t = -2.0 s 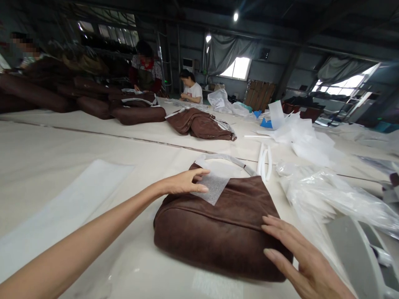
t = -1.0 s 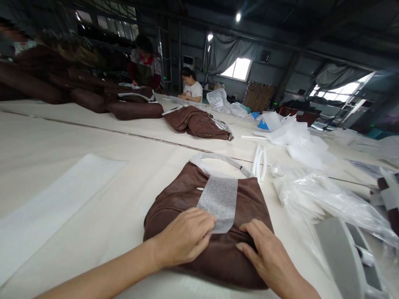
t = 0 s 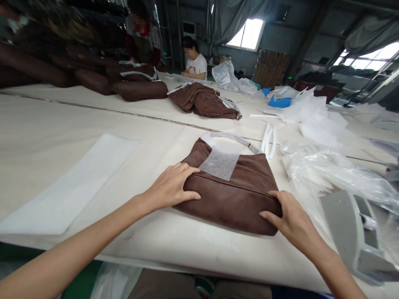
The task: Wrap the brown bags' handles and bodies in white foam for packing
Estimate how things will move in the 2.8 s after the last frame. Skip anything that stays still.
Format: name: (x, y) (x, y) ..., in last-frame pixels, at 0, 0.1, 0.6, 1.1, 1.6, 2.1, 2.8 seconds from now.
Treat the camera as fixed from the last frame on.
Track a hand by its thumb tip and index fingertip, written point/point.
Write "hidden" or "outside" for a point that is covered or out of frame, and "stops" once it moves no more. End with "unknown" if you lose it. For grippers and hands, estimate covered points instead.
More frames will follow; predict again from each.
left hand: (197, 199)/(199, 175) (199, 204)/(204, 177) (206, 199)/(214, 181) (215, 193)/(220, 184) (200, 192)/(206, 182) (188, 185)/(187, 190) (171, 186)/(182, 185)
right hand: (266, 216)/(266, 198) (265, 216)/(264, 196) (255, 207)/(257, 193) (258, 203)/(262, 204) (263, 212)/(270, 203) (273, 221)/(259, 211) (236, 208)/(220, 198)

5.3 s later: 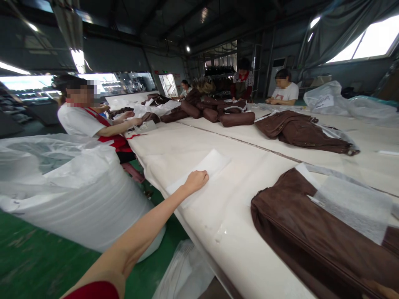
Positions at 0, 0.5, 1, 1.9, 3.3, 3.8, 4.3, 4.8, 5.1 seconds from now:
brown handbag: hidden hidden (326, 220) (333, 219) hidden (334, 227) (342, 231) (343, 229) (338, 227)
white foam sheet: (203, 169) (231, 157) outside (372, 287) hidden (371, 286) outside outside outside
white foam tube: outside outside outside outside outside outside (317, 268) (339, 270) (324, 259)
left hand: (209, 178)/(205, 178) (218, 189)/(217, 183) outside (336, 286)/(327, 271) unknown

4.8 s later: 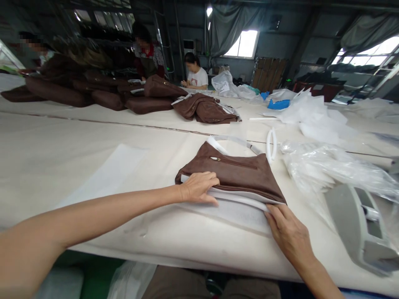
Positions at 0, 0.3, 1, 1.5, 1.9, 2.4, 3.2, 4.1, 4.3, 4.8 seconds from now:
brown handbag: (231, 173) (229, 173) (228, 179) (227, 182) (224, 181) (226, 182) (228, 181) stops
thin white foam wrapping strip: (236, 149) (236, 149) (236, 149) (236, 149) (231, 148) (238, 138) (232, 184) stops
white foam sheet: (232, 212) (235, 209) (226, 206) stops
white foam tube: (228, 198) (226, 197) (171, 188) stops
left hand: (216, 200)/(214, 189) (214, 195)/(213, 190) (222, 204)/(225, 197) (220, 210)/(236, 194) (222, 211)/(235, 196) (223, 209)/(235, 194) (222, 201)/(225, 199) (223, 205)/(227, 192) (224, 206)/(227, 194) (220, 212)/(228, 198)
right hand: (268, 212)/(266, 208) (273, 211)/(278, 189) (254, 223)/(240, 211) (250, 164)/(247, 164) (235, 146)/(239, 145) (234, 154)/(231, 154) (245, 216)/(237, 205) (234, 246)/(226, 248) (232, 255)/(222, 254) (231, 249)/(220, 242)

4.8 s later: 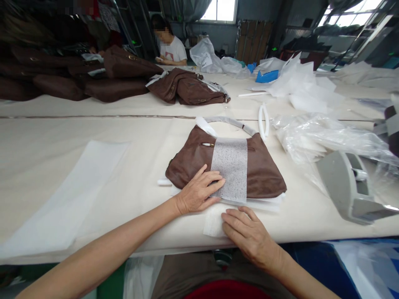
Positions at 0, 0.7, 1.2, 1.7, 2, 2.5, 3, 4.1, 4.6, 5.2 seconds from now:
brown handbag: (226, 166) (226, 165) (226, 164) (226, 164) (225, 164) (221, 166) (217, 166) hidden (218, 161) (218, 166)
thin white foam wrapping strip: (229, 169) (229, 163) (229, 161) (230, 161) (230, 161) (226, 158) (228, 167) hidden (229, 162) (229, 164)
piece of clear tape: hidden hidden hidden hidden hidden hidden hidden (391, 190) (381, 221) (310, 229)
left hand: (219, 198)/(226, 183) (217, 206)/(218, 193) (219, 183)/(213, 190) (220, 181)/(213, 187) (219, 180)/(217, 181) (217, 192)/(230, 182) (219, 189)/(230, 180) unknown
right hand: (235, 232)/(223, 227) (232, 188)/(235, 198) (232, 179)/(238, 183) (243, 187)/(236, 177) (222, 210)/(224, 185) (229, 169)/(226, 156) (216, 161)/(220, 146) outside/(397, 199) (388, 219)/(387, 227) (315, 228)/(326, 246)

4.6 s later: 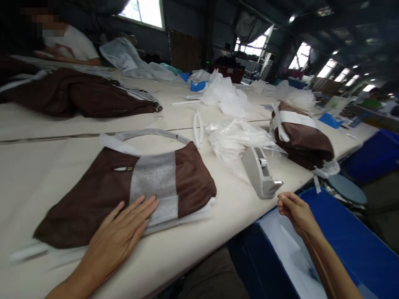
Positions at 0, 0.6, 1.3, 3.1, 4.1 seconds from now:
brown handbag: (134, 193) (138, 196) (138, 197) (140, 188) (143, 196)
piece of clear tape: (277, 196) (229, 233) (163, 198) hidden hidden
piece of clear tape: hidden hidden hidden (275, 198) (137, 215)
left hand: (147, 225)/(158, 204) (144, 225)/(158, 207) (146, 226)/(158, 208) (145, 218)/(155, 203) (144, 225)/(155, 211)
right hand: (279, 194)/(281, 199) (230, 232)/(242, 243) (168, 196)/(172, 195) (280, 193)/(281, 198) (140, 211)/(147, 214)

